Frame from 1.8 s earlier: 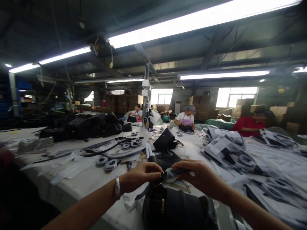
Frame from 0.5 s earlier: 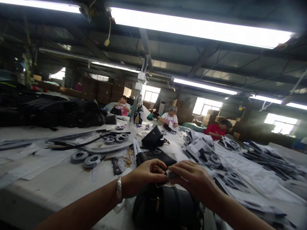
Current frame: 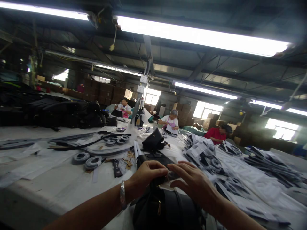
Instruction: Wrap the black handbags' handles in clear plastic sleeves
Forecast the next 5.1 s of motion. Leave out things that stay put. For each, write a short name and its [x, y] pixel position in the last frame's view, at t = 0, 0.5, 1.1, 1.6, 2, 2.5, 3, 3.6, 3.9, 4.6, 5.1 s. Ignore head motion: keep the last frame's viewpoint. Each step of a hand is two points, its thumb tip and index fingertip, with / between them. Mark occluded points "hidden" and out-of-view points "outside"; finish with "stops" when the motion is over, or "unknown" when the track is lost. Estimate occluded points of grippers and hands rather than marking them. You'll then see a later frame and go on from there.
black handbag with gold clasp: [167, 209] [166, 209] [181, 207] [186, 210] [190, 216] [187, 215] [190, 220] outside outside outside outside
long clear plastic sleeve: [175, 176] [193, 176] [191, 173] [197, 176] [198, 176] [192, 177] [194, 177] [197, 181] [197, 179] [193, 173] [194, 171]
left hand: [169, 172]/[168, 173] [168, 166]/[167, 168] [174, 152]/[173, 155] [183, 160]/[181, 155] [179, 168]/[174, 156] [171, 165]/[166, 153] [175, 165]/[168, 153] [176, 177]/[168, 159] [177, 181]/[167, 158] [165, 190]/[163, 175] [170, 190]/[167, 190]
right hand: [172, 181]/[169, 167] [160, 180]/[161, 184] [164, 172]/[156, 172] [168, 170]/[159, 170] [171, 173]/[165, 176] [159, 179]/[152, 178] [167, 178]/[156, 183] [170, 182]/[157, 180] [164, 188]/[165, 174] [160, 195]/[170, 175] [160, 196]/[173, 175]

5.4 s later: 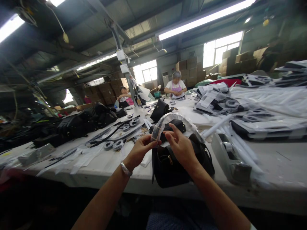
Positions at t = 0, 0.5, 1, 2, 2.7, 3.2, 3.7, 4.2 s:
black handbag with gold clasp: [181, 163] [178, 165] [173, 166] [166, 171] [166, 168] [168, 170] [164, 170] [165, 172]
long clear plastic sleeve: [178, 116] [179, 116] [174, 118] [170, 122] [170, 122] [175, 123] [173, 127] [173, 126]
left hand: [158, 142]/[160, 140] [158, 149]/[156, 138] [153, 148]/[153, 138] [151, 163]/[152, 160] [150, 158]/[154, 157] stops
right hand: [165, 133]/[167, 124] [161, 120]/[160, 117] [156, 136]/[152, 132] [155, 165]/[158, 162] [157, 161]/[162, 154] [158, 162]/[161, 156] stops

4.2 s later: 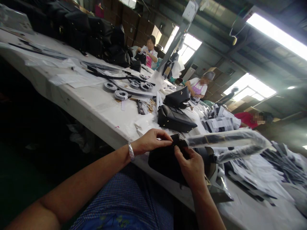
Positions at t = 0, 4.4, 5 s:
black handbag with gold clasp: [178, 164] [188, 159] [188, 159]
long clear plastic sleeve: [237, 136] [217, 131] [217, 131]
short clear plastic sleeve: hidden [159, 129] [150, 166]
left hand: [174, 143]/[173, 143] [151, 130]/[148, 133] [155, 158]/[154, 159]
right hand: [175, 147]/[174, 146] [163, 166]/[155, 150] [161, 173]/[157, 167]

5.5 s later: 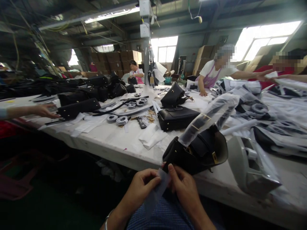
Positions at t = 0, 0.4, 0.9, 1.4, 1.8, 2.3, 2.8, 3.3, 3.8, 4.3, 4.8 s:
black handbag with gold clasp: [196, 152] [195, 152] [194, 154] [195, 154] [195, 153] [195, 153] [195, 154] [196, 153] [198, 151] [197, 147] [194, 145]
long clear plastic sleeve: [213, 114] [212, 109] [216, 112] [217, 113] [218, 112] [218, 112] [217, 113] [216, 112] [214, 115] [206, 111] [202, 109]
short clear plastic sleeve: [156, 190] [142, 191] [138, 197] [141, 198] [143, 201] [141, 204] [141, 193] [141, 198] [160, 169] [160, 164] [165, 168]
left hand: [162, 177]/[164, 180] [146, 183]/[146, 176] [139, 187]/[141, 195] [145, 195]/[141, 200] [145, 187]/[149, 188] [147, 188]/[147, 191] [144, 189]/[141, 191] [148, 184]/[148, 183] [166, 156]/[168, 157] [162, 147]/[166, 152] [164, 160]/[167, 157]
right hand: [168, 166]/[163, 171] [162, 166]/[163, 175] [163, 164]/[160, 163] [163, 164]/[161, 162] [163, 165]/[160, 163] [163, 164]/[160, 163] [163, 165]/[161, 162] [162, 166]/[159, 166] [171, 167]/[167, 167] [168, 157]/[166, 163] [171, 152]/[169, 163]

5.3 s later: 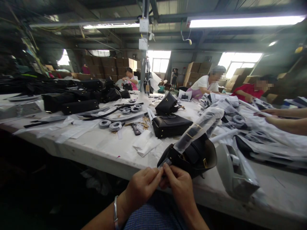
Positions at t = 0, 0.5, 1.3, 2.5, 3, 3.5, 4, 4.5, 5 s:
black handbag with gold clasp: [189, 157] [194, 159] [189, 161] [190, 164] [190, 160] [190, 162] stops
long clear plastic sleeve: [201, 125] [205, 125] [196, 128] [205, 131] [205, 130] [207, 134] [207, 135] [206, 133] [209, 136]
short clear plastic sleeve: [163, 171] [166, 175] [165, 172] [165, 174] [163, 174] [165, 174] [164, 180] [165, 178] [167, 179]
piece of clear tape: hidden hidden [246, 174] [224, 196] [168, 168] [169, 170] [169, 173] stops
left hand: [159, 179]/[165, 172] [165, 172]/[164, 173] [173, 176]/[164, 170] [168, 174]/[166, 170] [168, 175]/[167, 169] [166, 173]/[167, 171] [169, 177]/[167, 183] [169, 176]/[167, 183] [168, 175]/[168, 181]
right hand: [164, 164]/[162, 177] [168, 167]/[166, 182] [250, 174]/[243, 177] [227, 196]/[226, 195] [168, 168]/[167, 177] [170, 174]/[167, 177] [172, 176]/[167, 178] [171, 176]/[168, 180] [169, 183]/[160, 180]

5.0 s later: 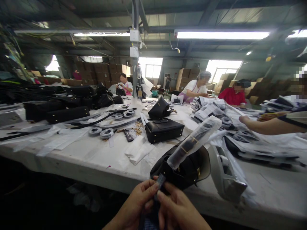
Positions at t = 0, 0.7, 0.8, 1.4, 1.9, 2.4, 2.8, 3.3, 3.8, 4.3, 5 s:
black handbag with gold clasp: [182, 167] [193, 160] [190, 155] [178, 158] [178, 153] [179, 155] [179, 154] [180, 155] stops
long clear plastic sleeve: [197, 139] [202, 91] [203, 88] [183, 126] [184, 127] [187, 129] [186, 129] [185, 130] [187, 128] [200, 129] [193, 130]
short clear plastic sleeve: [158, 187] [234, 202] [247, 184] hidden hidden hidden hidden hidden hidden hidden hidden
short clear plastic sleeve: hidden hidden hidden hidden [150, 165] [152, 158] [147, 165] [156, 178] [143, 190] stops
left hand: [159, 183]/[159, 189] [155, 172]/[156, 168] [150, 166]/[148, 157] [168, 181]/[167, 173] [171, 183]/[173, 179] [149, 161]/[150, 155] [134, 172]/[138, 174] [157, 171]/[154, 164] [147, 179]/[146, 180] [149, 190]/[144, 191] [150, 190]/[145, 190]
right hand: [160, 192]/[151, 188] [200, 77]/[190, 92] [211, 70]/[196, 88] [191, 112]/[191, 107] [172, 175]/[171, 176] [170, 176]/[171, 184] [167, 178]/[162, 173] [163, 181]/[157, 183] [164, 180]/[159, 183] [165, 174]/[163, 175] [162, 174]/[160, 176]

